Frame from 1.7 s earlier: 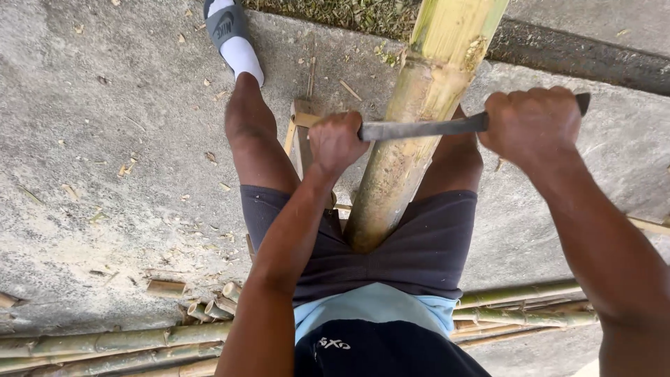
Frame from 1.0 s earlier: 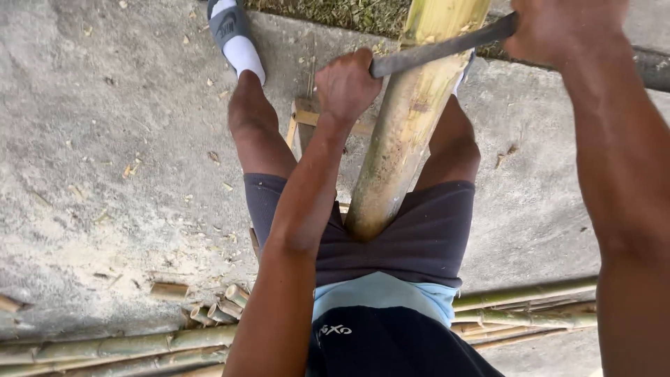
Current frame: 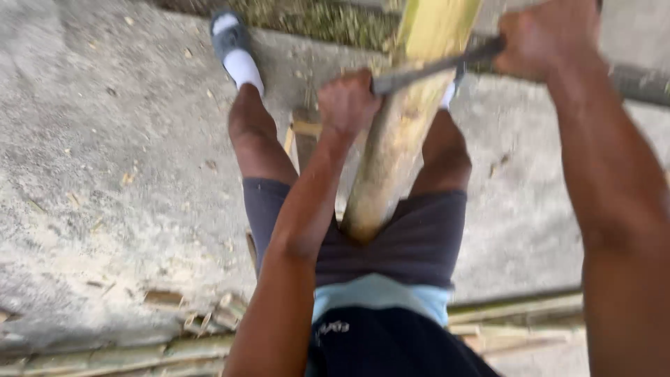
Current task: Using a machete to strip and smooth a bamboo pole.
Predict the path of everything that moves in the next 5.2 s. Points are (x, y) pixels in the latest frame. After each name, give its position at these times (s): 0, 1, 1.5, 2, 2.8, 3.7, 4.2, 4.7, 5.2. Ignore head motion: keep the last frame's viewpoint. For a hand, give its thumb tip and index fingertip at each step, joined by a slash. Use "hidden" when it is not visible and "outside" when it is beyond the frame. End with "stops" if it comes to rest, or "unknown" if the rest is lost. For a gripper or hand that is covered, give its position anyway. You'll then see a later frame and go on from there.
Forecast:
machete: (445, 65) (431, 96) (440, 24) (440, 17) (434, 57) (442, 48) (451, 43) (448, 72) (452, 31)
left hand: (370, 90)/(364, 95) (354, 100)/(348, 104) (390, 46)/(360, 16) unknown
right hand: (496, 68)/(514, 61) (459, 91)/(483, 77) (470, 49)/(498, 57) (466, 57)/(494, 75) (458, 80)/(484, 102) (466, 68)/(490, 83) (465, 79)/(484, 89) (462, 93)/(475, 102) (464, 75)/(476, 87)

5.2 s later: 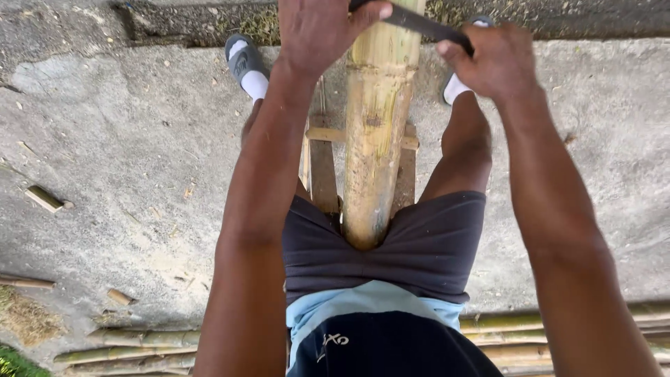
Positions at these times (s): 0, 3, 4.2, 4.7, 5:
machete: (417, 23) (403, 58) (408, 82) (399, 93) (407, 90)
right hand: (437, 66)/(460, 74) (410, 98)/(425, 121) (457, 52)/(466, 49) (412, 82)/(465, 50) (437, 24)/(481, 39)

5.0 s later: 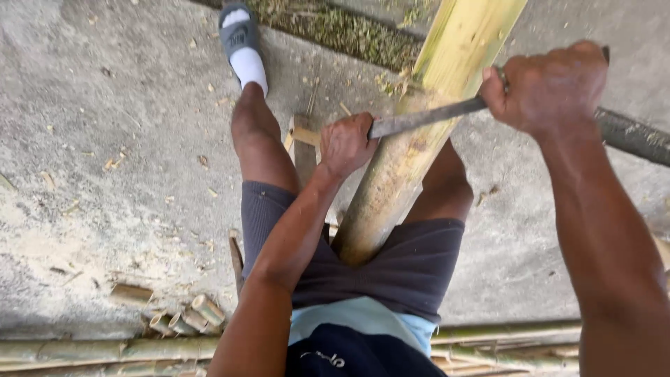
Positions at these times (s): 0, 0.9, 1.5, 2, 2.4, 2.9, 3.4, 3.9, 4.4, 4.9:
machete: (448, 112) (439, 115) (432, 102) (430, 81) (446, 62) (445, 51) (439, 57) (442, 54) (433, 76) (435, 89)
left hand: (377, 125)/(369, 119) (371, 131)/(364, 125) (368, 129)/(360, 122) (367, 95)/(347, 92) (412, 43)/(379, 34) (406, 43)/(374, 40) (407, 48)/(374, 40) (406, 46)/(372, 38) (401, 54)/(368, 46) (413, 60)/(375, 45)
right hand: (500, 64)/(529, 89) (491, 69)/(511, 92) (481, 59)/(500, 77) (458, 94)/(493, 83) (472, 78)/(501, 88) (467, 78)/(495, 98) (464, 78)/(490, 99) (468, 81)/(493, 100) (456, 95)/(481, 111) (464, 101)/(487, 115)

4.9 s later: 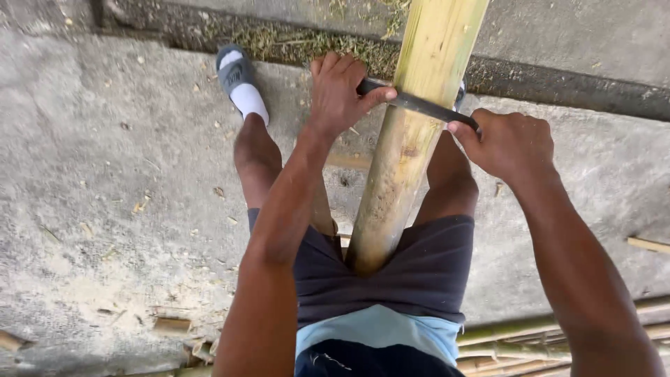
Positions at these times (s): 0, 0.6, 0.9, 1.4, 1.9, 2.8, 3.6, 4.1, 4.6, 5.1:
machete: (424, 107) (429, 99) (428, 95) (429, 95) (431, 94) (428, 104) (426, 108) (426, 108) (429, 112) (406, 176)
left hand: (396, 83)/(359, 72) (396, 86)/(359, 80) (394, 85)/(358, 80) (400, 87)/(362, 77) (405, 88)/(364, 76) (416, 92)/(374, 71) (418, 94)/(376, 64) (421, 99)/(383, 61) (416, 103)/(380, 71) (391, 185)/(367, 155)
right hand: (455, 115)/(483, 124) (456, 110)/(486, 117) (457, 116)/(484, 121) (458, 114)/(483, 120) (458, 113)/(481, 119) (444, 126)/(460, 136) (438, 127)/(451, 140) (434, 132)/(443, 149) (438, 135)/(450, 152) (440, 185)/(452, 185)

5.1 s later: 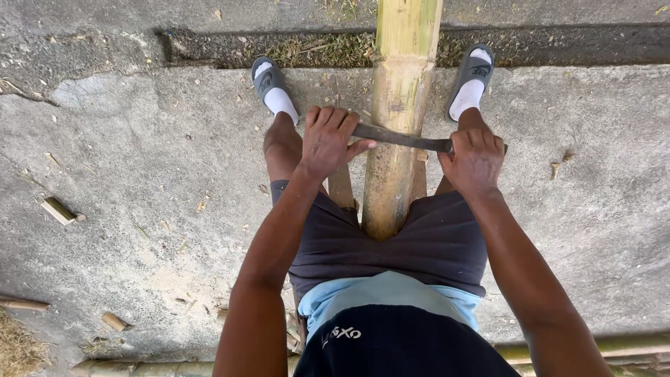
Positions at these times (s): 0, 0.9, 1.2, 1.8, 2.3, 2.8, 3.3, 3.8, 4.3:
machete: (401, 139) (409, 103) (407, 94) (406, 90) (415, 67) (413, 53) (415, 55) (412, 56) (412, 66)
left hand: (377, 144)/(355, 121) (359, 78)/(342, 99) (357, 66)/(339, 89) (352, 61)/(338, 80) (350, 76)/(343, 100) (344, 76)/(346, 98) stops
right hand: (446, 147)/(458, 145) (454, 87)/(471, 106) (460, 76)/(470, 94) (458, 69)/(471, 95) (464, 47)/(489, 57) (465, 41)/(473, 33) (467, 41)/(471, 31) (461, 51)/(476, 39) (459, 48)/(471, 37)

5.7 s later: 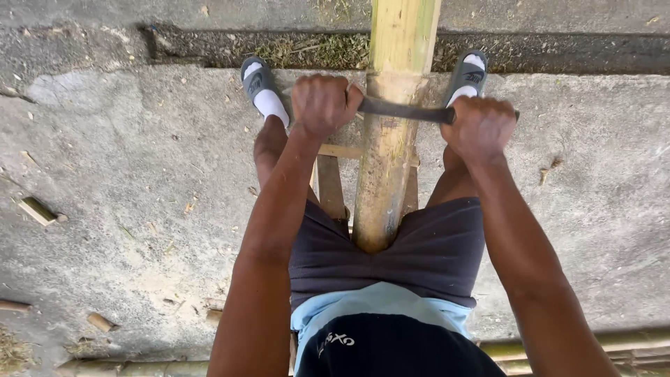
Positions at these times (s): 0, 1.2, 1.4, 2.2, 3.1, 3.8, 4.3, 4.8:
machete: (406, 111) (395, 134) (396, 111) (396, 132) (407, 66) (407, 55) (408, 72) (408, 53)
left hand: (350, 72)/(337, 89) (348, 93)/(332, 113) (346, 82)/(332, 101) (346, 101)/(332, 121) (353, 36)/(338, 44) (393, 54)/(361, 33) (404, 62)/(368, 38) unknown
right hand: (455, 98)/(464, 119) (439, 129)/(445, 142) (440, 110)/(449, 128) (445, 115)/(454, 134) (463, 64)/(469, 70) (423, 72)/(445, 73) (424, 77)/(445, 90) (425, 73)/(439, 90)

